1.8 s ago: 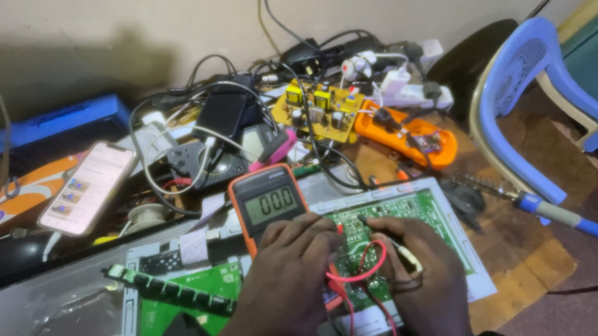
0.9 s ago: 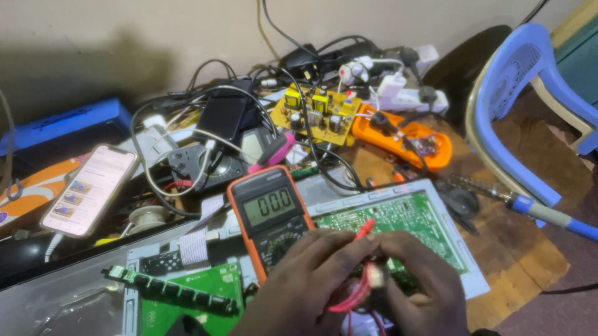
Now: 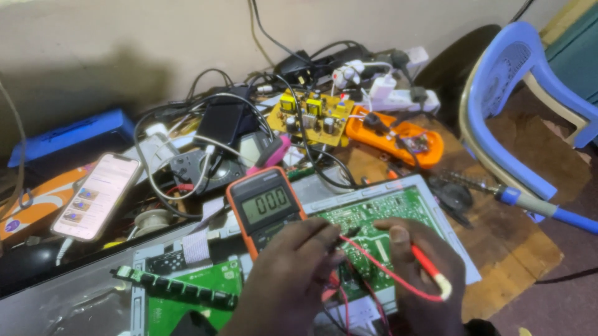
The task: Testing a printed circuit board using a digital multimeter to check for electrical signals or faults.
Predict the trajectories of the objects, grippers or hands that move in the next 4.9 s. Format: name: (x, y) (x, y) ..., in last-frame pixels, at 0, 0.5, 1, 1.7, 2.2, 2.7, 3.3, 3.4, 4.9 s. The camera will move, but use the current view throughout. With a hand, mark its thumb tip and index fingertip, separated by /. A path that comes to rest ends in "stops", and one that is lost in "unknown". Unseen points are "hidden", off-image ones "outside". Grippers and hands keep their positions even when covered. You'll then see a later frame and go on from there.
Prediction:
red multimeter test probe: (425, 262) (437, 262) (453, 262) (408, 253) (403, 245) (396, 239) (385, 232) stops
black multimeter test probe: (343, 239) (310, 256) (300, 239) (317, 242) (320, 239) (321, 238) hidden hidden hidden
left hand: (340, 253)/(341, 225) (333, 264)/(332, 260) (319, 237)/(332, 235) (329, 241)/(331, 223) (327, 242)/(334, 231) (329, 242)/(334, 234) (329, 248)/(336, 234) (330, 250)/(336, 233) (319, 254)/(336, 232)
right hand: (399, 230)/(375, 230) (412, 222)/(409, 217) (428, 223)/(423, 216) (376, 232)/(383, 229) (372, 231)/(376, 226) (372, 233)/(370, 225) (374, 229)/(365, 219) stops

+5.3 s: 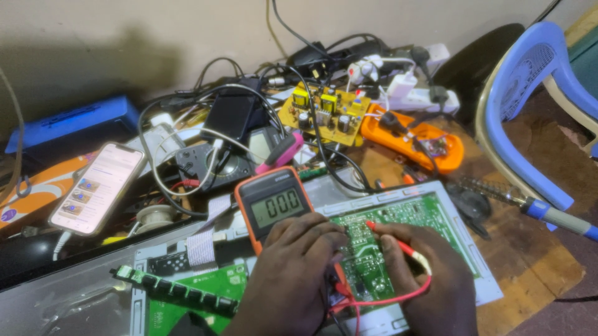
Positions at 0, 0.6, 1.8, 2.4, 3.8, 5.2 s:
right hand: (386, 244)/(377, 234) (384, 242)/(375, 232) (380, 245)/(372, 233) (380, 247)/(371, 235) (376, 248)/(371, 233) (374, 249)/(365, 233)

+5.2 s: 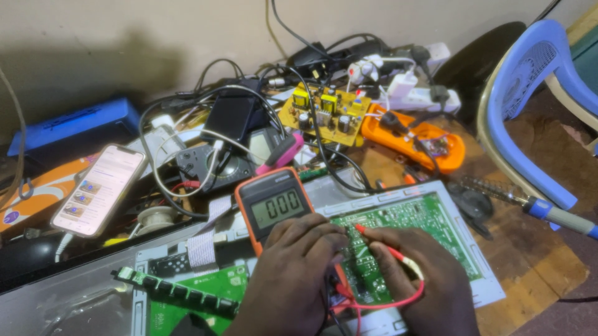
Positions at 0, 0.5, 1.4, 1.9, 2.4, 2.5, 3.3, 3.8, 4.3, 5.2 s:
left hand: (341, 270)/(349, 242) (357, 281)/(349, 244) (338, 266)/(349, 243) (341, 270)/(349, 244) (338, 269)/(349, 245) (337, 271)/(349, 245) (337, 269)/(349, 244) (370, 300)/(349, 244) (331, 269)/(350, 243) (368, 296)/(349, 245)

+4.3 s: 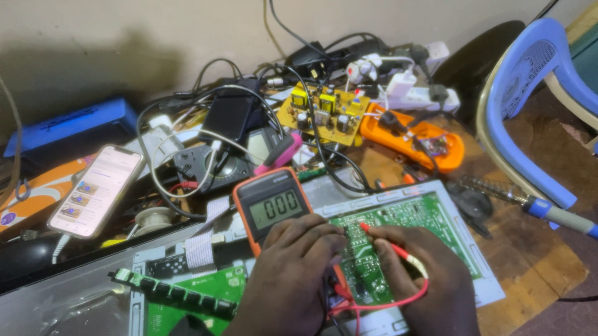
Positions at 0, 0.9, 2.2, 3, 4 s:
red multimeter test probe: (396, 248) (394, 251) outside outside outside
black multimeter test probe: hidden hidden (333, 255) (350, 219) hidden
left hand: (330, 269)/(349, 244) (367, 297)/(348, 245) (343, 260)/(360, 249) (341, 229)/(367, 211) (359, 294)/(385, 261)
right hand: (381, 245)/(372, 234) (378, 247)/(370, 235) outside/(456, 322) (443, 331)/(450, 335) outside

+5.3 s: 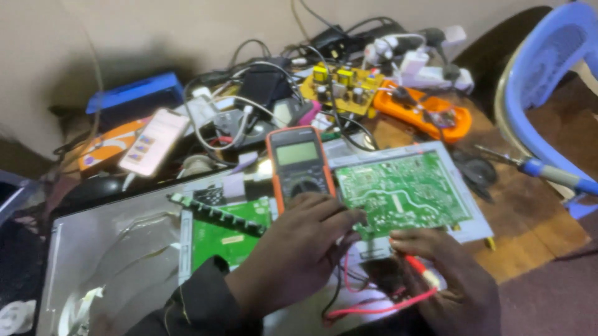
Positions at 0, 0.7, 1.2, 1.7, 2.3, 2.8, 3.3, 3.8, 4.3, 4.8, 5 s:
red multimeter test probe: (414, 263) (392, 249) (388, 249) (393, 249) (392, 251) (390, 248) (408, 210) (382, 183) stops
black multimeter test probe: (346, 235) hidden hidden (346, 208) (347, 193) (346, 169) (343, 175) (343, 169) stops
left hand: (361, 237)/(366, 220) (356, 289)/(360, 286) (352, 297)/(363, 284) (339, 228)/(350, 221) (345, 203)/(358, 197) (340, 192)/(353, 175) (340, 196)/(351, 180) (342, 194)/(350, 177) (344, 191)/(348, 176) (347, 194)/(350, 175) (350, 195)/(350, 175)
right hand: (398, 260)/(395, 246) (371, 244)/(362, 245) (375, 248)/(359, 243) (377, 243)/(364, 233) (379, 248)/(365, 237) (378, 248)/(360, 236) (388, 208)/(395, 197) (374, 186)/(369, 170) (376, 186)/(369, 173) stops

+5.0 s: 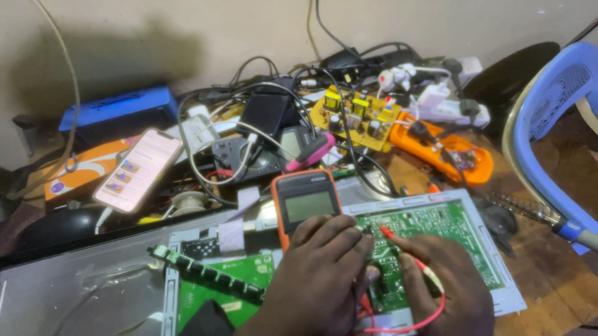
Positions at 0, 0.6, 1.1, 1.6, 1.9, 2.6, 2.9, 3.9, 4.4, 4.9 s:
red multimeter test probe: (409, 254) (431, 242) (400, 275) (410, 307) (412, 308) (416, 311) (420, 312) (412, 310) stops
black multimeter test probe: (366, 233) (426, 312) (423, 331) outside outside outside outside outside stops
orange digital multimeter: (315, 231) (315, 231) (315, 231) (315, 245) (313, 238) (311, 242) (309, 240) (311, 248) stops
left hand: (377, 268)/(375, 239) (424, 334)/(436, 327) outside/(436, 321) (332, 279)/(340, 282) (314, 271)/(324, 266) (328, 265)/(323, 284) (325, 255)/(325, 288) (328, 286)/(320, 298) (333, 281)/(313, 265) (326, 269)/(331, 252)
right hand: (404, 254)/(394, 242) (430, 256)/(420, 240) (430, 304)/(400, 298) (431, 333)/(407, 327) (426, 331)/(402, 330) (431, 331)/(407, 328) (433, 330)/(405, 327) (424, 329)/(400, 323) (422, 327)/(399, 319) (420, 332)/(399, 321)

